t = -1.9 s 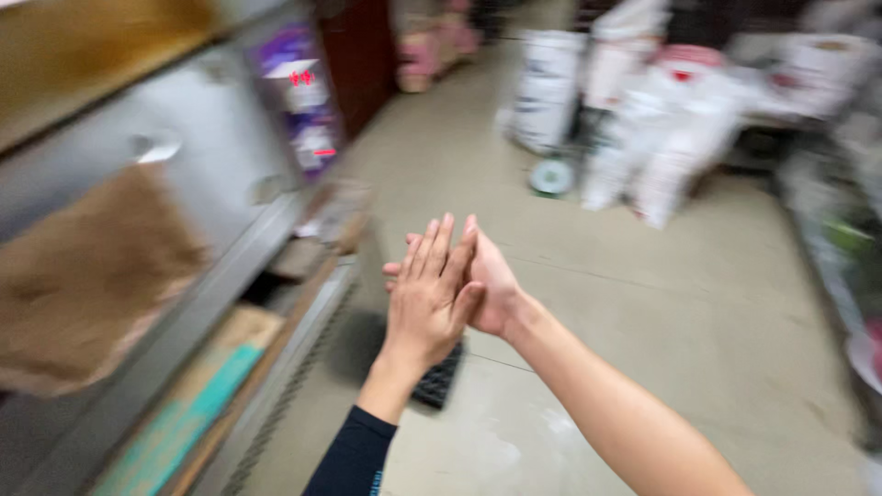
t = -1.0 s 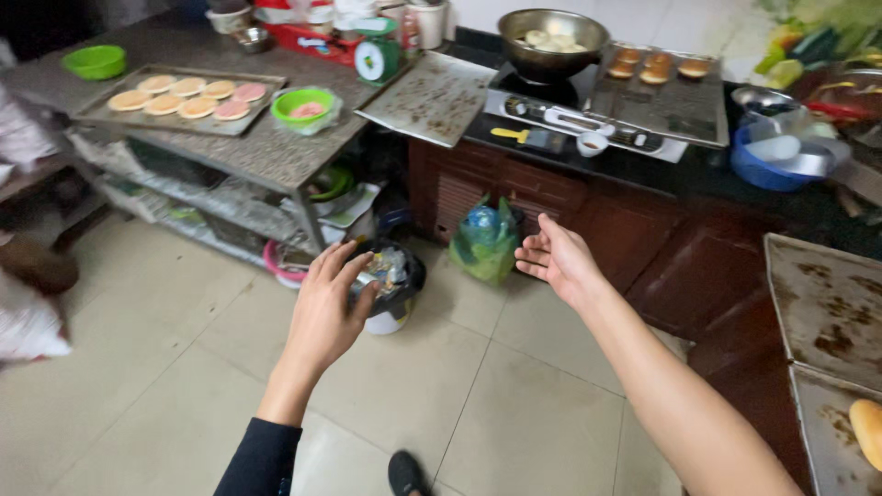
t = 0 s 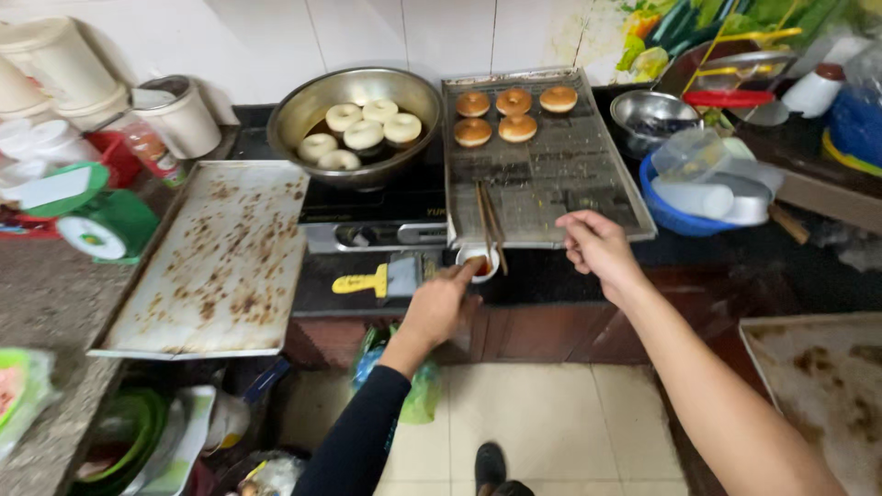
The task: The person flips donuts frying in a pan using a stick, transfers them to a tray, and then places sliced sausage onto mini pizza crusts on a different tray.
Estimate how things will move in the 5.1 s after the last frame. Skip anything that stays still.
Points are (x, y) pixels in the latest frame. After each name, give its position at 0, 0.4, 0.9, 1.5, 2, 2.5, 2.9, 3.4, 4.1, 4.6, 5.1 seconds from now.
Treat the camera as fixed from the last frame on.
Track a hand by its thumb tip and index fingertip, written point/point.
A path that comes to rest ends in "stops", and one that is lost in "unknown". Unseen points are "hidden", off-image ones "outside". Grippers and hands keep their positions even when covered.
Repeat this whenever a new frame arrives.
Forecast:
wooden chopstick: (485, 226) (490, 224) (461, 127) (301, 103) (303, 106) (270, 117) (277, 123) (277, 108) (281, 106) (308, 100) (324, 111)
wooden chopstick: (495, 229) (497, 224) (467, 127) (426, 67) (385, 65) (361, 77) (352, 84) (367, 88) (377, 83) (407, 72) (402, 81)
ring donut: (343, 117) (343, 117) (343, 117) (343, 117) (343, 117) (343, 117) (343, 117) (329, 110) (312, 97) stops
left hand: (478, 299)/(478, 258) (505, 263)/(513, 251) (458, 151)/(465, 114) (289, 77)/(292, 69) (278, 75)/(282, 72) (245, 85)/(247, 90) (245, 90)/(252, 96) (243, 75)/(249, 81) (250, 73)/(255, 79) (290, 69)/(292, 70) (297, 80)/(303, 84)
right hand: (568, 225)/(558, 227) (549, 187)/(540, 190) (475, 142)/(464, 121) (421, 39)/(423, 44) (377, 37)/(378, 42) (344, 49)/(350, 57) (332, 54)/(341, 64) (353, 55)/(356, 70) (368, 46)/(372, 61) (397, 39)/(402, 54) (388, 50)/(397, 64)

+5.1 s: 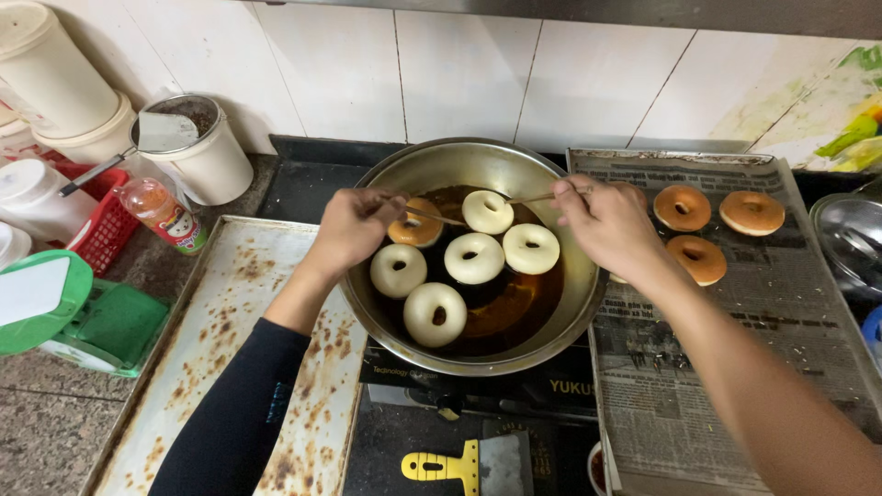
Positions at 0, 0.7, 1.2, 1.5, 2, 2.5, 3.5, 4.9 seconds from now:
wooden chopstick: (418, 212) (416, 201) (388, 241) (398, 260) (394, 241) (404, 252) (459, 231) (400, 256)
wooden chopstick: (546, 197) (555, 199) (575, 228) (556, 248) (541, 253) (564, 248) (599, 243) (556, 274)
ring donut: (488, 211) (469, 208) (461, 211) stops
ring donut: (474, 258) (474, 258) (474, 258) (480, 262) (475, 271) (489, 309) stops
ring donut: (531, 248) (531, 248) (531, 248) (531, 248) (531, 248) (531, 248) (537, 250) (505, 265)
left hand: (398, 202)/(402, 200) (396, 198)/(398, 195) (362, 231)/(361, 225) (375, 253)/(377, 253) (365, 235)/(369, 230) (373, 241)/(378, 248) (441, 218)/(441, 218) (390, 256)/(390, 247)
right hand: (557, 184)/(558, 192) (577, 178)/(564, 191) (606, 213)/(587, 220) (576, 240)/(568, 238) (564, 235)/(548, 243) (608, 231)/(583, 238) (626, 229)/(612, 234) (585, 261)/(565, 260)

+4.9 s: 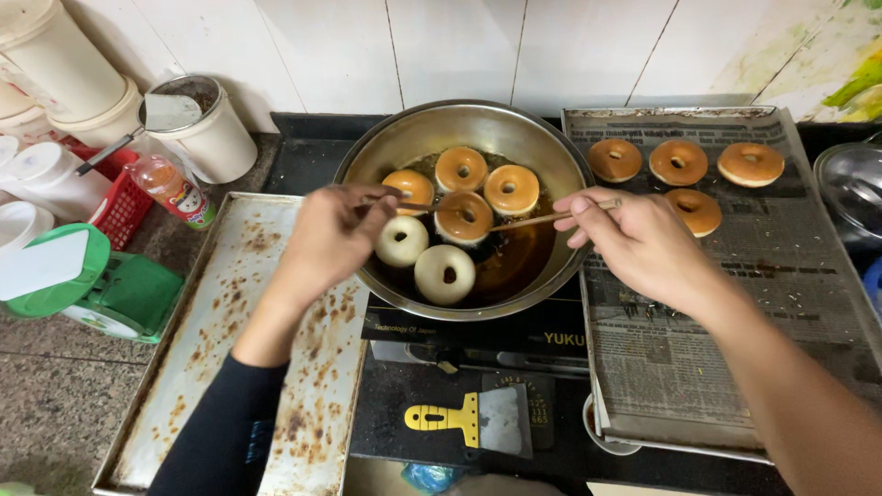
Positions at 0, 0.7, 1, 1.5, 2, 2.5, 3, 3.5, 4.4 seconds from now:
wooden chopstick: (402, 205) (363, 260) (345, 244) (369, 255) (344, 226) (327, 221) (335, 243) (328, 237) (346, 107)
wooden chopstick: (551, 218) (511, 237) (503, 237) (518, 228) (503, 209) (481, 214) (468, 218) (465, 220) (556, 117)
ring donut: (445, 274) (450, 264) (447, 258) (447, 259) (481, 262) stops
ring donut: (401, 240) (401, 240) (401, 240) (401, 240) (401, 240) (401, 240) (424, 238) (419, 241) (413, 247)
left hand: (392, 204)/(393, 198) (349, 254)/(351, 246) (327, 235)/(333, 237) (347, 250)/(348, 246) (321, 223)/(319, 220) (311, 222)/(306, 217) (323, 237)/(328, 236) (310, 235)/(314, 231) (325, 188)/(322, 166)
right hand: (577, 201)/(561, 206) (530, 229)/(527, 223) (523, 220)/(515, 219) (544, 209)/(530, 219) (531, 199)/(518, 205) (508, 203)/(499, 203) (487, 212)/(487, 207) (488, 200)/(483, 209) (592, 130)/(576, 114)

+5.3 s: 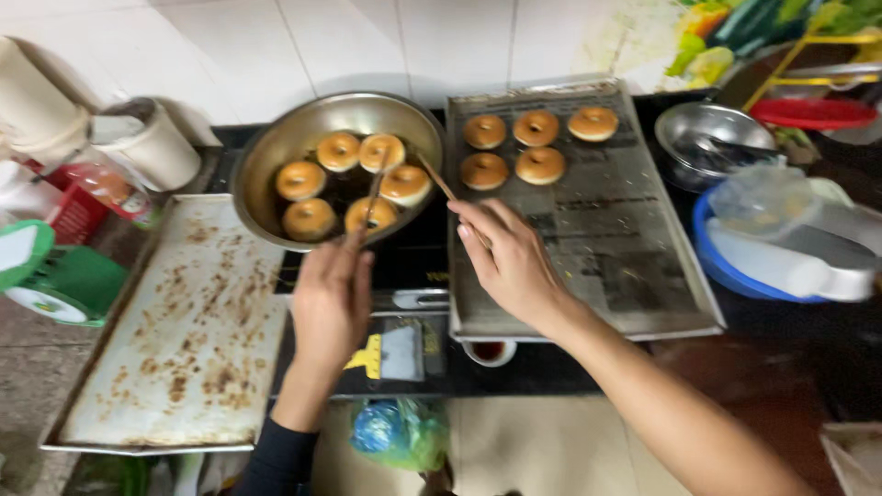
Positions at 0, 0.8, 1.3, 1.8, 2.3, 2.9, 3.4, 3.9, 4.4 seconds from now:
wooden chopstick: (372, 200) (482, 315) (380, 407) hidden hidden hidden hidden hidden hidden
wooden chopstick: (448, 193) (490, 317) (385, 407) hidden hidden hidden hidden hidden hidden
handful of sausage slices: hidden hidden hidden hidden hidden hidden hidden (32, 471) (1, 468)
left hand: (365, 258)/(359, 227) (460, 389)/(471, 342) (234, 493)/(197, 454) outside outside outside outside outside outside
right hand: (464, 229)/(456, 205) (510, 374)/(500, 322) (243, 402)/(220, 424) outside outside outside (0, 461)/(18, 457) (28, 467)/(46, 449) outside/(10, 445)

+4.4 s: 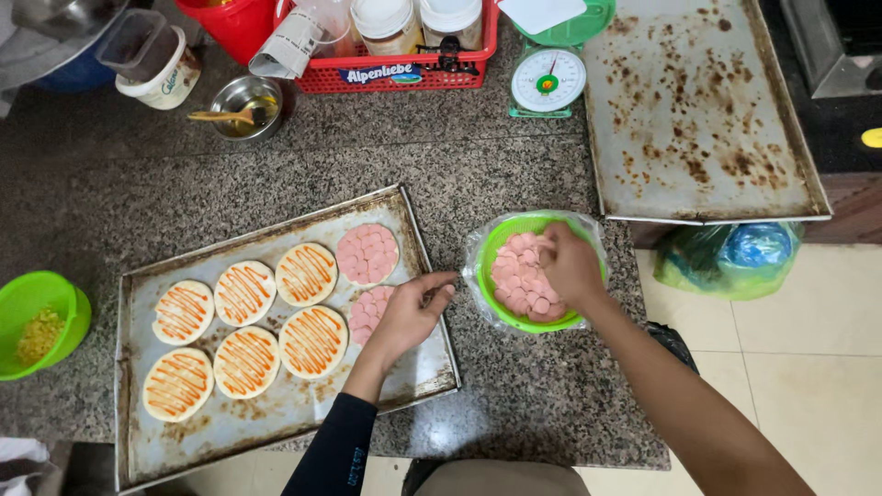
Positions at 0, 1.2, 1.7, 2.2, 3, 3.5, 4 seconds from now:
handful of sausage slices: (549, 254) (350, 313) (343, 326) (434, 332) (440, 336) (419, 327) (435, 323)
left hand: (450, 291)/(453, 278) (286, 327)/(290, 334) (316, 330)/(316, 334) (371, 346)/(365, 357) (402, 351)/(396, 354) (400, 331)/(393, 335) (384, 327)/(383, 330)
right hand: (542, 249)/(548, 233) (344, 302)/(338, 299) (341, 326)/(342, 326) (429, 319)/(421, 318) (435, 330)/(433, 331) (420, 323)/(412, 322) (437, 311)/(431, 317)

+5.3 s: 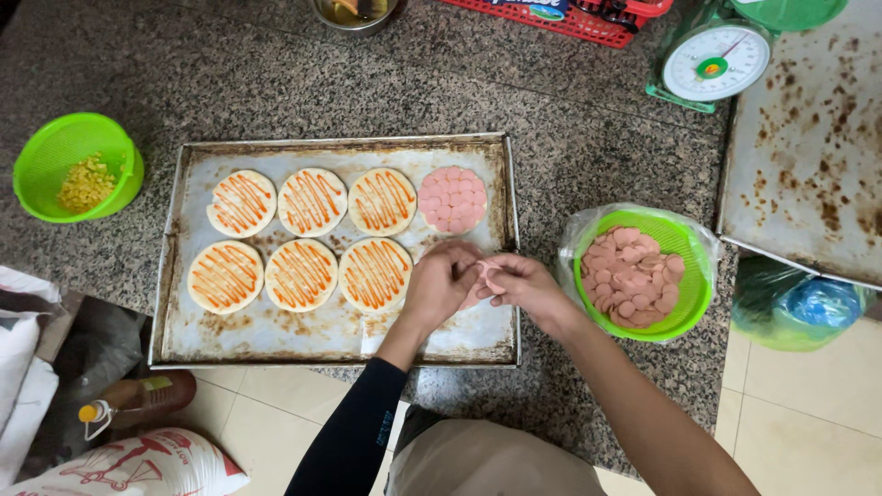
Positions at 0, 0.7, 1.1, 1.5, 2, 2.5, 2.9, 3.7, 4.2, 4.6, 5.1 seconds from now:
handful of sausage slices: (488, 273) (511, 278) (512, 275) (501, 270) (517, 274) (516, 279) (465, 273) (358, 194) (366, 186) (405, 169) (391, 165)
left hand: (478, 267)/(473, 262) (467, 269)/(459, 274) (468, 267)/(460, 265) (484, 263)/(479, 253) (454, 263)/(451, 264) (468, 274)/(458, 276) (453, 267)/(460, 249) (323, 174)/(319, 172) (328, 168)/(329, 155) (341, 149)/(335, 161) (354, 144)/(362, 156)
right hand: (488, 272)/(478, 268) (511, 272)/(506, 263) (509, 269)/(499, 260) (505, 257)/(491, 258) (517, 258)/(506, 260) (527, 256)/(504, 267) (476, 237)/(448, 257) (364, 166)/(351, 182) (364, 164)/(363, 169) (406, 149)/(403, 154) (390, 149)/(390, 151)

